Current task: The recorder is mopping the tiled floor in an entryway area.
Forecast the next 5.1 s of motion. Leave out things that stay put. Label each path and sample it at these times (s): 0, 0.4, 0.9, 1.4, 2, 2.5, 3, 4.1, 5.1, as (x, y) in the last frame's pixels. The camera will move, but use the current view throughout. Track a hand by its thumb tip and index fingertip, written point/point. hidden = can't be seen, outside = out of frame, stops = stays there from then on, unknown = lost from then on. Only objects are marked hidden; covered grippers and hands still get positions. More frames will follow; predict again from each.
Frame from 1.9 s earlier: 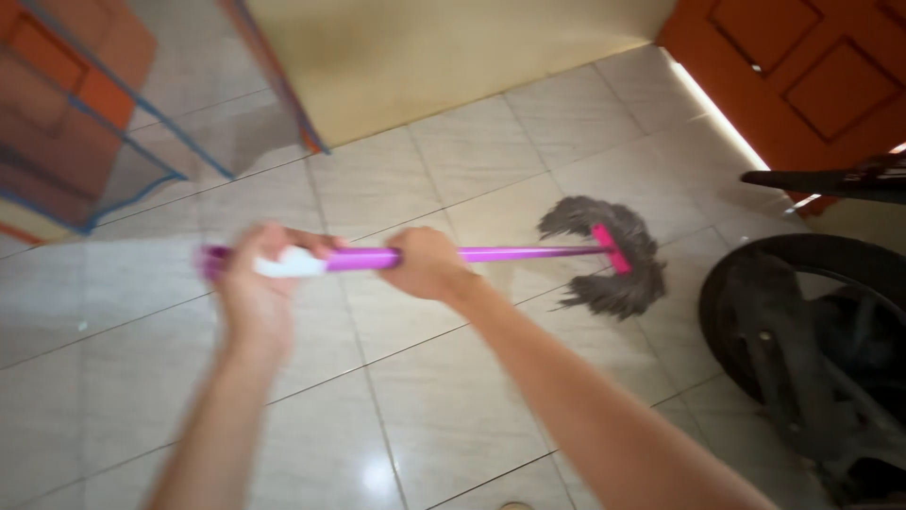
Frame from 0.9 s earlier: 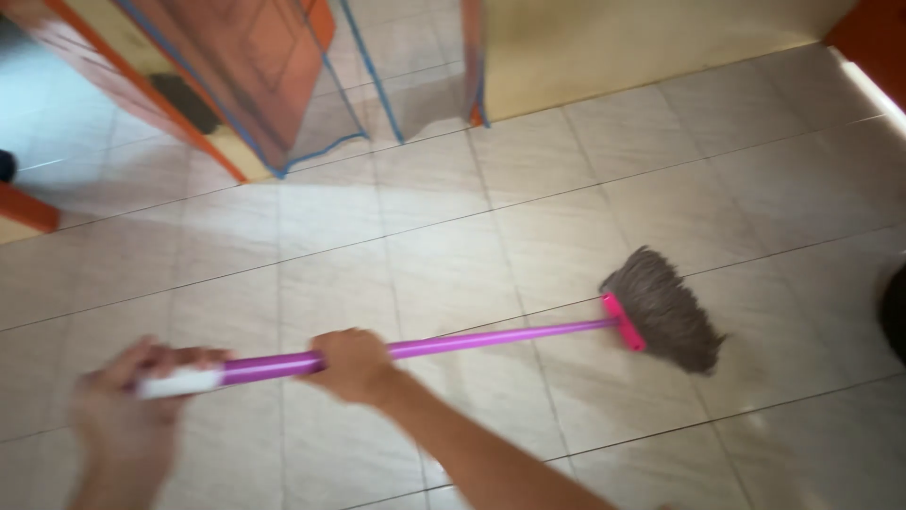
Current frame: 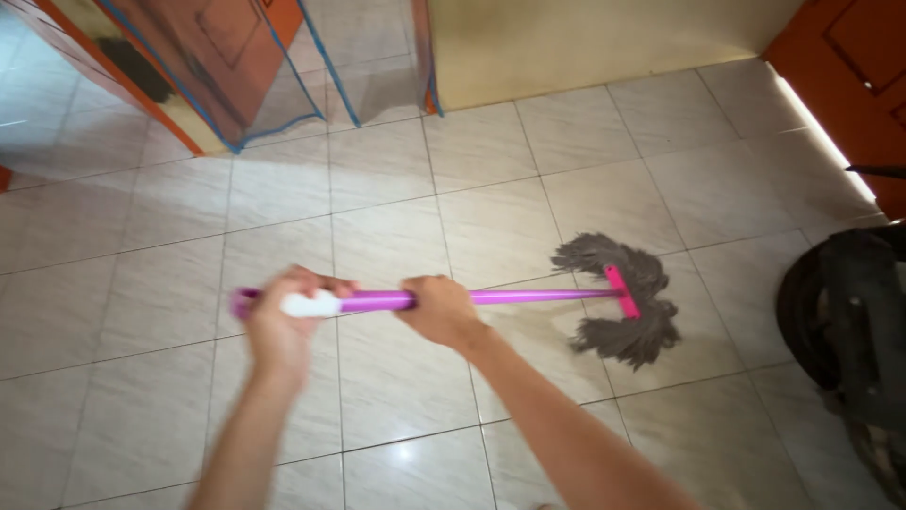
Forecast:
purple-handled string mop: (495, 297) (539, 344) (244, 417) (360, 376) (726, 450) (438, 400) (333, 367) outside (582, 489)
left hand: (301, 277)/(307, 294) (393, 394)/(404, 402) outside outside (530, 393)/(547, 408) (200, 323)/(218, 333) (38, 248)/(38, 271) (569, 469)/(581, 494) (366, 388)/(368, 417)
right hand: (397, 310)/(406, 308) (474, 379)/(478, 377) (4, 468)/(59, 457) (166, 380)/(187, 382) (598, 423)/(608, 425) (325, 370)/(343, 372) (148, 342)/(169, 337) (623, 489)/(636, 491) (460, 424)/(469, 418)

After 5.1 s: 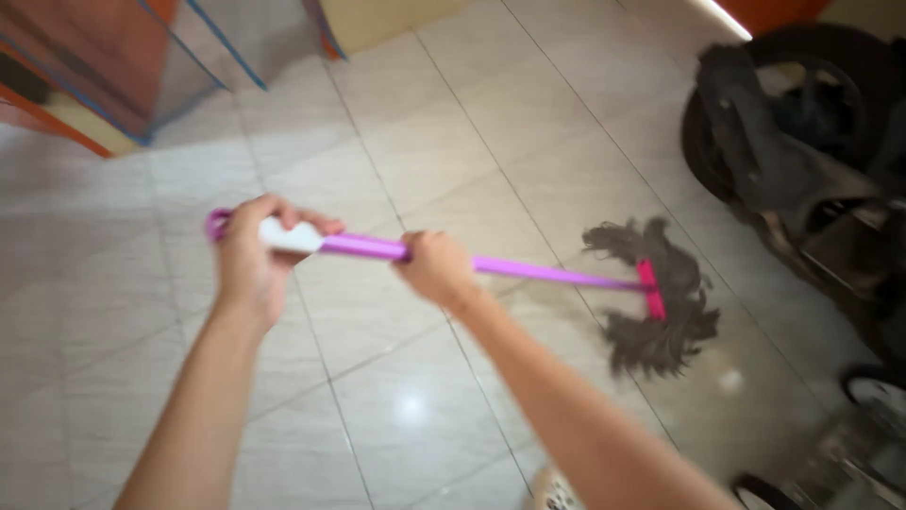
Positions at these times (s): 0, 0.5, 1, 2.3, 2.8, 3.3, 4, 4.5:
purple-handled string mop: (503, 268) (727, 299) (409, 284) (754, 291) (410, 272) (241, 294) (570, 247) (327, 308)
left hand: (273, 202)/(284, 229) (594, 294)/(608, 303) (118, 213)/(175, 261) (616, 301)/(630, 312) (154, 212)/(176, 257) outside (437, 264)/(463, 280) (32, 303)/(72, 343)
right hand: (394, 261)/(402, 257) (638, 313)/(645, 312) (312, 282)/(333, 280) (673, 319)/(672, 313) (325, 277)/(324, 246) (45, 328)/(78, 320) (520, 280)/(527, 275) (253, 332)/(267, 324)

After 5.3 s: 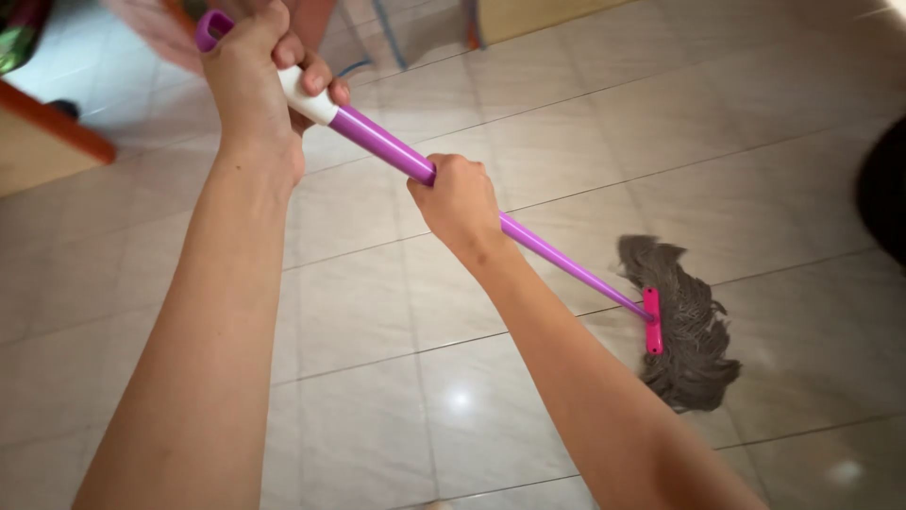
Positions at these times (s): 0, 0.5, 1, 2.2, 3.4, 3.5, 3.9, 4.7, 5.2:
purple-handled string mop: (524, 235) (901, 351) (783, 365) (809, 355) (544, 298) (600, 298) (882, 386) (480, 274) (455, 257)
left hand: (278, 6)/(271, 43) (734, 191)/(740, 232) (593, 286)/(614, 312) (648, 283)/(665, 326) (369, 170)/(362, 210) (427, 174)/(421, 212) (701, 290)/(698, 324) (303, 152)/(305, 192) (246, 158)/(249, 204)
right hand: (420, 180)/(425, 191) (751, 292)/(751, 291) (652, 351)/(662, 347) (650, 332)/(651, 318) (424, 258)/(447, 267) (473, 256)/(491, 263) (721, 350)/(733, 348) (377, 243)/(382, 211) (351, 242)/(356, 236)

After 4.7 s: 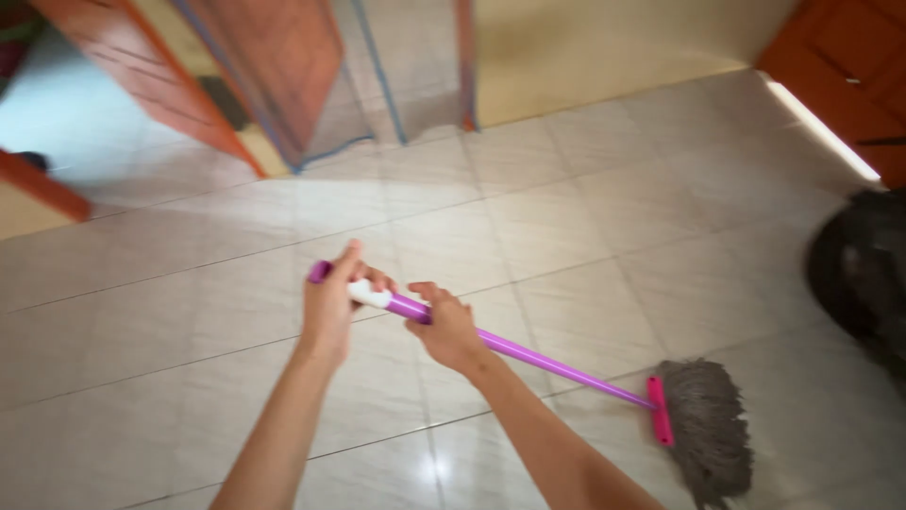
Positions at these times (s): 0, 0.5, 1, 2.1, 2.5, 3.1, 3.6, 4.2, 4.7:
purple-handled string mop: (524, 354) (507, 341) (842, 413) (475, 303) (594, 298) (781, 377) (605, 379) (348, 362) (561, 315)
left hand: (356, 242)/(357, 281) (313, 255)/(316, 301) (707, 337)/(723, 373) (271, 149)/(275, 198) (449, 41)/(424, 104) (630, 254)/(632, 295) (417, 312)/(422, 353) outside (343, 227)/(354, 269)
right hand: (410, 321)/(413, 289) (394, 326)/(399, 319) (722, 387)/(717, 379) (385, 287)/(405, 290) (493, 244)/(490, 252) (671, 349)/(675, 350) (526, 367)/(534, 371) (243, 379)/(257, 378) (471, 312)/(477, 313)

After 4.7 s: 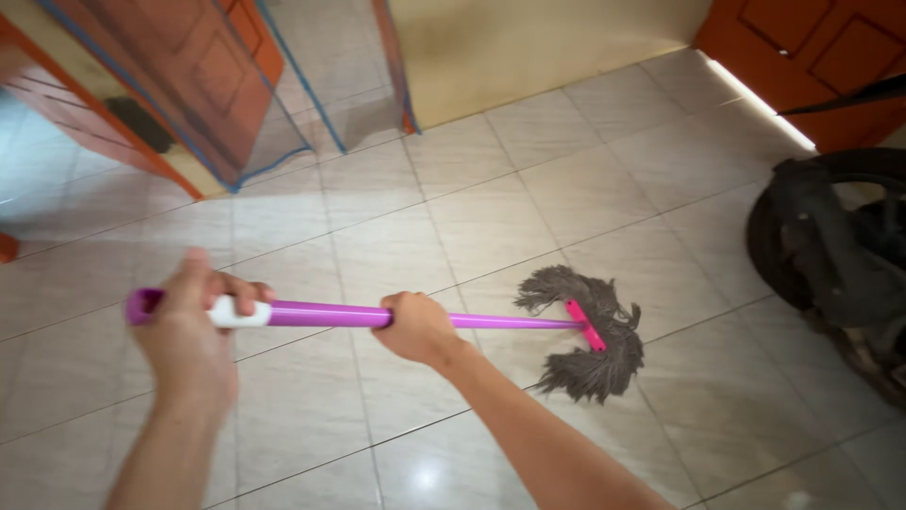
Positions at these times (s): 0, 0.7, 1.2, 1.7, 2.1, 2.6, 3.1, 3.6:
purple-handled string mop: (460, 320) (535, 349) (262, 373) (419, 353) (746, 436) (725, 452) (326, 413) (449, 449)
left hand: (191, 253)/(206, 296) (363, 371)/(373, 401) outside (55, 226)/(60, 264) (554, 349)/(573, 389) (570, 404)/(588, 434) (50, 318)/(45, 369) (173, 301)/(160, 352)
right hand: (376, 326)/(385, 327) (490, 370)/(494, 366) (117, 392)/(146, 391) (294, 334)/(306, 333) (633, 411)/(637, 408) (644, 436)/(652, 435) (256, 390)/(276, 390) (352, 401)/(375, 401)

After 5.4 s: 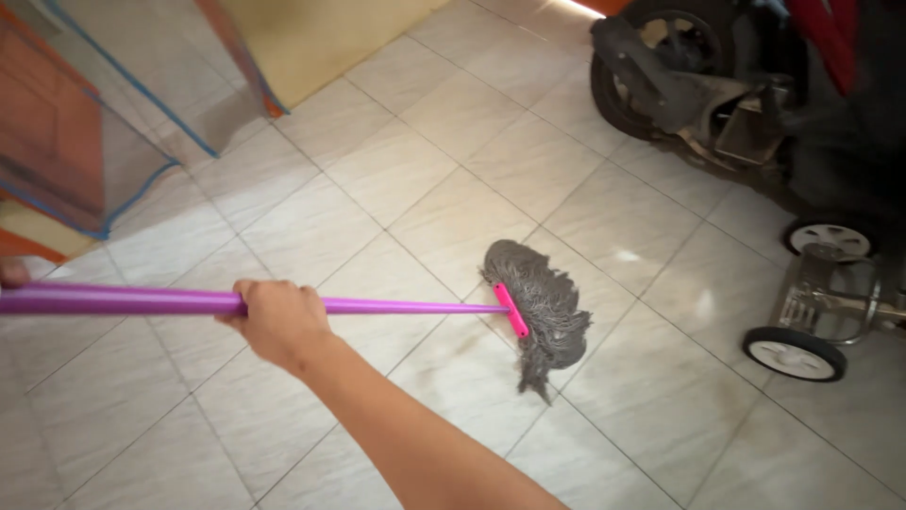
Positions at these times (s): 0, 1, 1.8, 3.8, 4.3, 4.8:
purple-handled string mop: (361, 306) (661, 269) (327, 218) (459, 288) (855, 479) (721, 464)
right hand: (216, 318)/(245, 317) (597, 286)/(594, 278) (231, 225)/(252, 222) (355, 256)/(370, 261) (711, 407)/(719, 411) (603, 420)/(603, 418)

